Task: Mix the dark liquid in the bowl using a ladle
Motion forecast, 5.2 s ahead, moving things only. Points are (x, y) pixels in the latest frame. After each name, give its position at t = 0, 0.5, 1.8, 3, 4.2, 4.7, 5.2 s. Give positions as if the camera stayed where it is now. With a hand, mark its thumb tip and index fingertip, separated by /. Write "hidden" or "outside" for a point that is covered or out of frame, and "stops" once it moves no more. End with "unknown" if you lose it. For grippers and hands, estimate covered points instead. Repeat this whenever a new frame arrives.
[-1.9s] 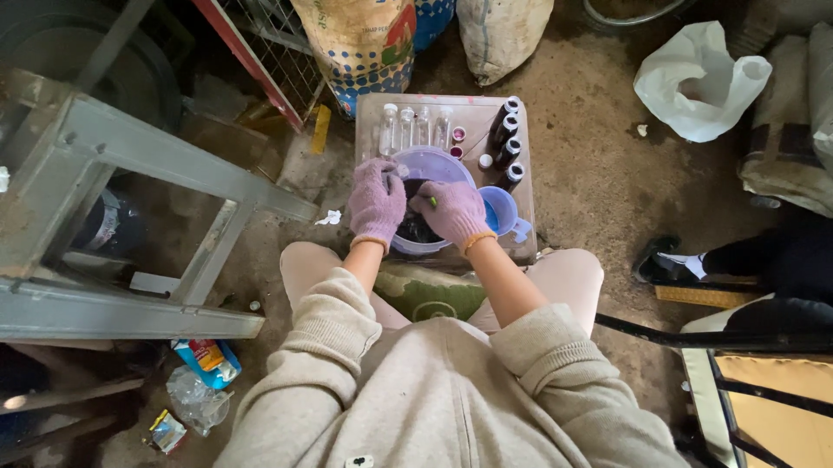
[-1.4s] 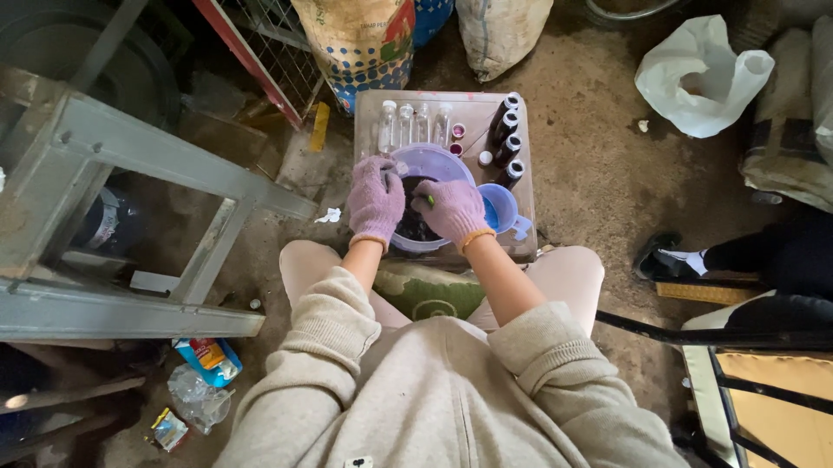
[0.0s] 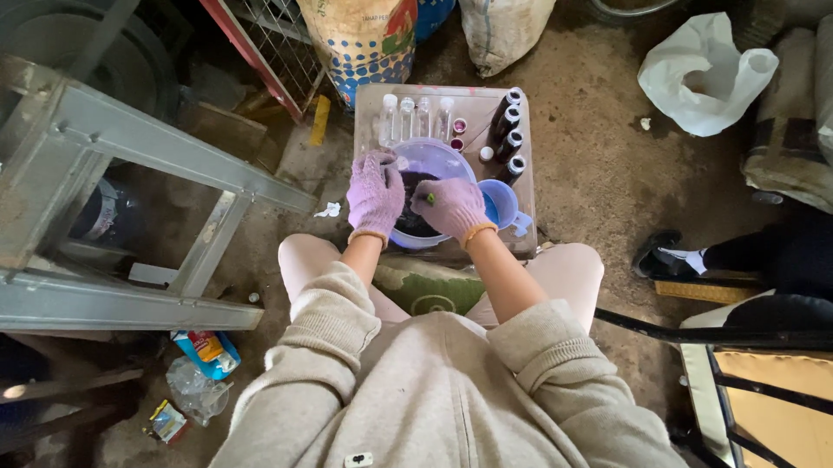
left hand: (389, 170)/(391, 164) (389, 173)/(381, 155) (387, 173)/(382, 157) (388, 171)/(371, 157) (387, 169)/(367, 157) (384, 172)/(382, 157) (384, 174)/(382, 159)
right hand: (417, 204)/(416, 197) (416, 204)/(417, 196) (420, 189)/(420, 183) (415, 191)/(416, 182) (416, 198)/(417, 191) (416, 188)/(414, 175) (415, 191)/(418, 177)

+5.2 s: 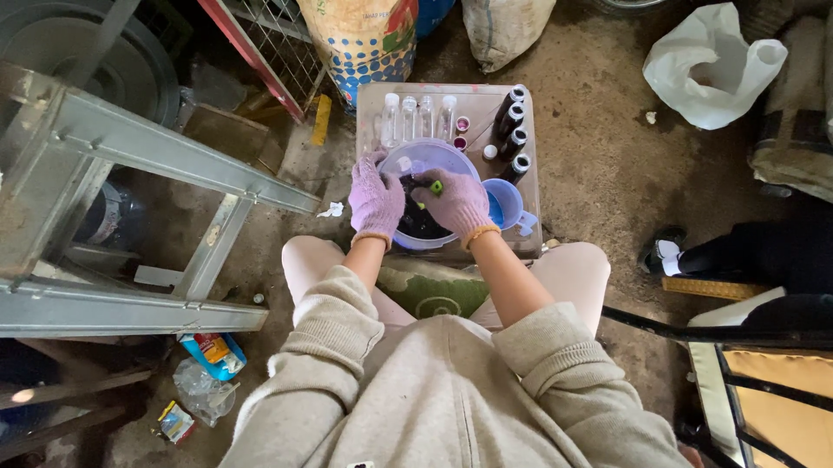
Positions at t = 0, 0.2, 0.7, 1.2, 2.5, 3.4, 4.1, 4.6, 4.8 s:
green plastic ladle: (429, 196) (426, 189) (457, 192) (546, 184) (545, 198) (450, 175) (428, 197) (431, 194) (434, 193)
right hand: (416, 192)/(420, 178) (421, 176)/(426, 159) (481, 146)/(486, 138) (593, 140)/(602, 138) (557, 198)/(560, 185) (447, 167)/(441, 152) (417, 197)/(424, 192) (423, 190)/(425, 189) (421, 190)/(422, 184)

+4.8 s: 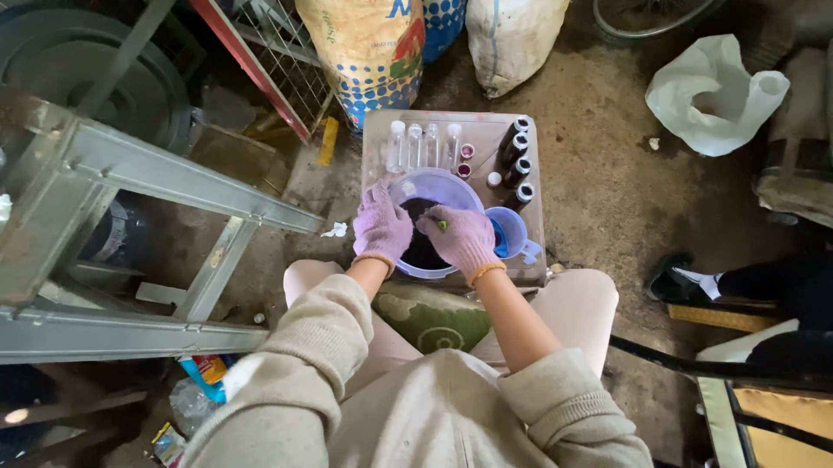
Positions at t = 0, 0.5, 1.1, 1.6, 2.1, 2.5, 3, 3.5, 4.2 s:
green plastic ladle: (439, 226) (434, 231) (432, 233) (434, 235) (431, 243) (434, 233) (430, 233) stops
right hand: (426, 223)/(427, 217) (424, 230)/(429, 225) (425, 233)/(430, 226) (427, 236)/(429, 231) (422, 239)/(424, 233) (424, 235)/(424, 226) (424, 235)/(425, 225) (424, 241)/(423, 233) (414, 225)/(419, 217)

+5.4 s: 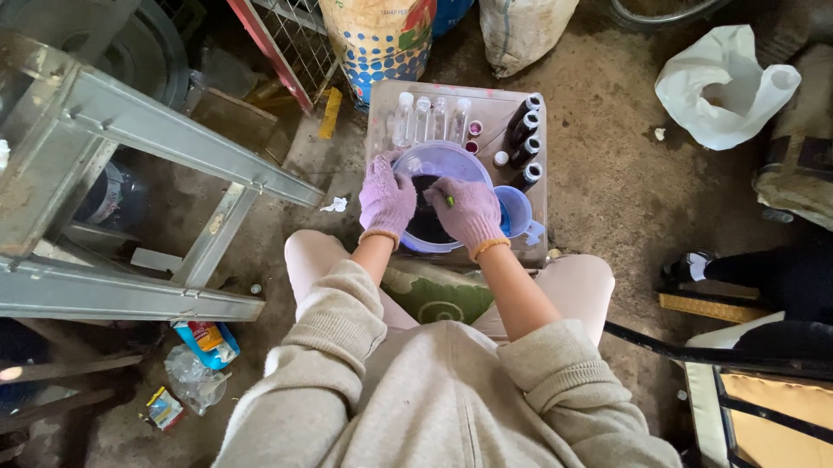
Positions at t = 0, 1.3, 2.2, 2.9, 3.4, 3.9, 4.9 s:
green plastic ladle: (445, 202) (443, 205) (439, 215) (433, 212) (436, 217) (440, 212) (443, 201)
right hand: (433, 195)/(434, 191) (432, 200)/(434, 196) (428, 207)/(430, 201) (426, 217)/(426, 208) (428, 217)/(431, 208) (421, 198)/(431, 195) (427, 196)/(437, 196)

